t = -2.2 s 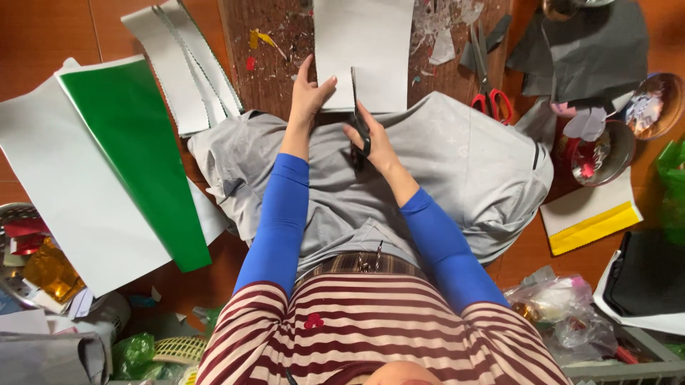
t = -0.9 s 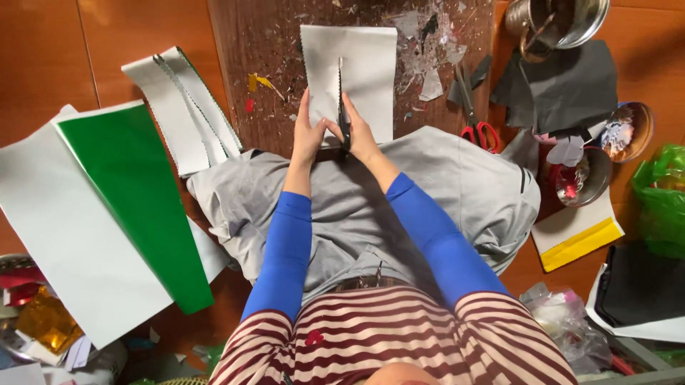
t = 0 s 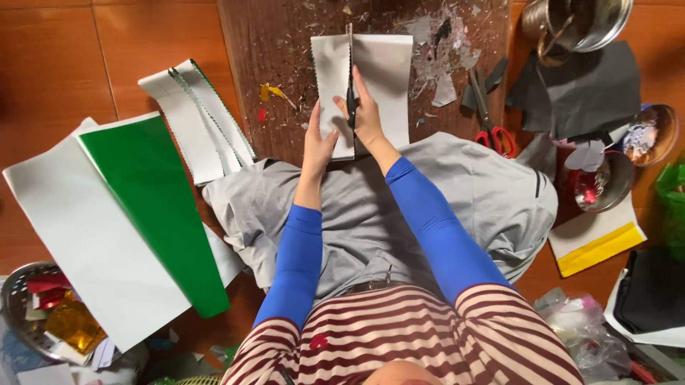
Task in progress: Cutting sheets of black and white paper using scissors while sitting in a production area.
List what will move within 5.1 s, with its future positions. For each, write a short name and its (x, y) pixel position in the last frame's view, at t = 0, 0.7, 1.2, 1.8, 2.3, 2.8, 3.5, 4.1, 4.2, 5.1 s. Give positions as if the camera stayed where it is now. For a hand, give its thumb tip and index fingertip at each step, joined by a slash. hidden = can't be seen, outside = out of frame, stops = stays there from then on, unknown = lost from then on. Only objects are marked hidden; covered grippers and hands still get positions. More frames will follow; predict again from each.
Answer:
black-handled pinking shears: (351, 91) (388, 103) (395, 107) (398, 110) (387, 139) (374, 180) (370, 170) (367, 161) (366, 162) (366, 155)
folded white paper sheet: (377, 91) (384, 101) (384, 101) (386, 92) (345, 99) (350, 110) (354, 107) stops
white paper strip with zigzag edges: (332, 94) (183, 118) (193, 147) stops
left hand: (336, 133)/(320, 99) (209, 134)/(170, 110) (316, 124)/(309, 112) (368, 135)/(359, 122) (354, 131)/(337, 118) (359, 127)/(338, 109) (355, 128)/(339, 110) (358, 135)/(343, 116) (358, 135)/(344, 116) (349, 129)/(326, 96)
right hand: (332, 99)/(355, 65) (370, 109)/(389, 76) (380, 118)/(403, 87) (381, 114)/(399, 86) (373, 147)/(384, 117) (368, 195)/(375, 164) (357, 185)/(365, 152) (359, 169)/(362, 146) (353, 172)/(362, 145) (351, 166)/(361, 138)

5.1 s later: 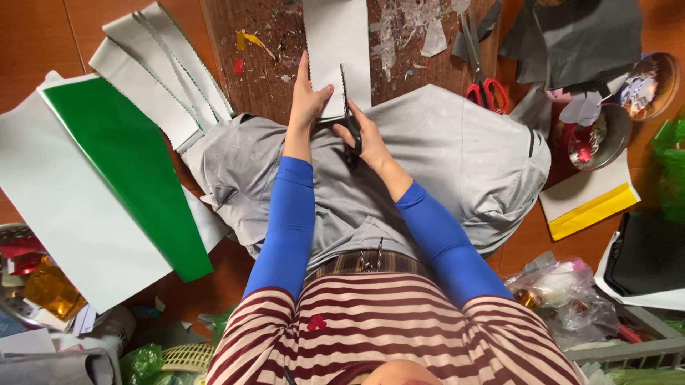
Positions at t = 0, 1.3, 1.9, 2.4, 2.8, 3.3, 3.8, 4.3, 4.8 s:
black-handled pinking shears: (349, 115) (347, 102) (348, 95) (348, 82) (354, 73) (359, 59) (352, 65) (379, 95) (380, 107)
folded white paper sheet: (337, 56) (343, 60) (344, 57) (347, 60) (349, 61) (350, 65) (346, 68) (350, 68) (374, 52)
left hand: (332, 88)/(306, 50) (334, 97)/(314, 53) (335, 95)/(316, 51) (335, 103)/(319, 58) (337, 107)/(320, 61) (339, 111)/(323, 65) (339, 108)/(319, 64) (339, 95)/(324, 72) (372, 99)/(358, 80)
right hand: (333, 128)/(344, 97) (333, 106)/(341, 80) (332, 100)/(342, 72) (330, 90)/(351, 59) (341, 80)/(350, 53) (344, 67)/(359, 41) (335, 74)/(359, 40) (367, 94)/(367, 102) (375, 94)/(376, 105)

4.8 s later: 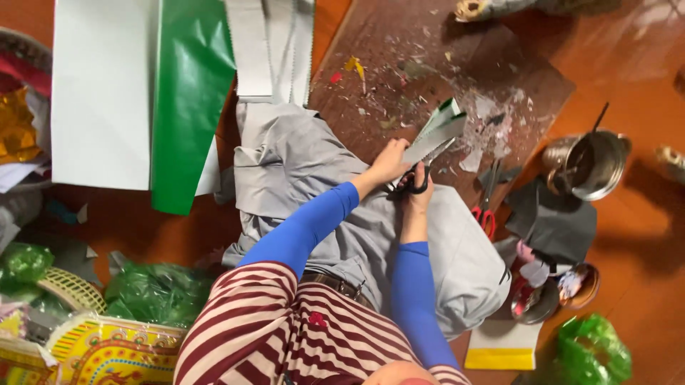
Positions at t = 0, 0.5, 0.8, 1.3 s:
folded white paper sheet: (433, 133) (328, 33) (245, 58) (228, 60)
left hand: (408, 162)/(407, 142) (317, 62)/(310, 17) (243, 82)/(222, 49) (290, 70)/(292, 59)

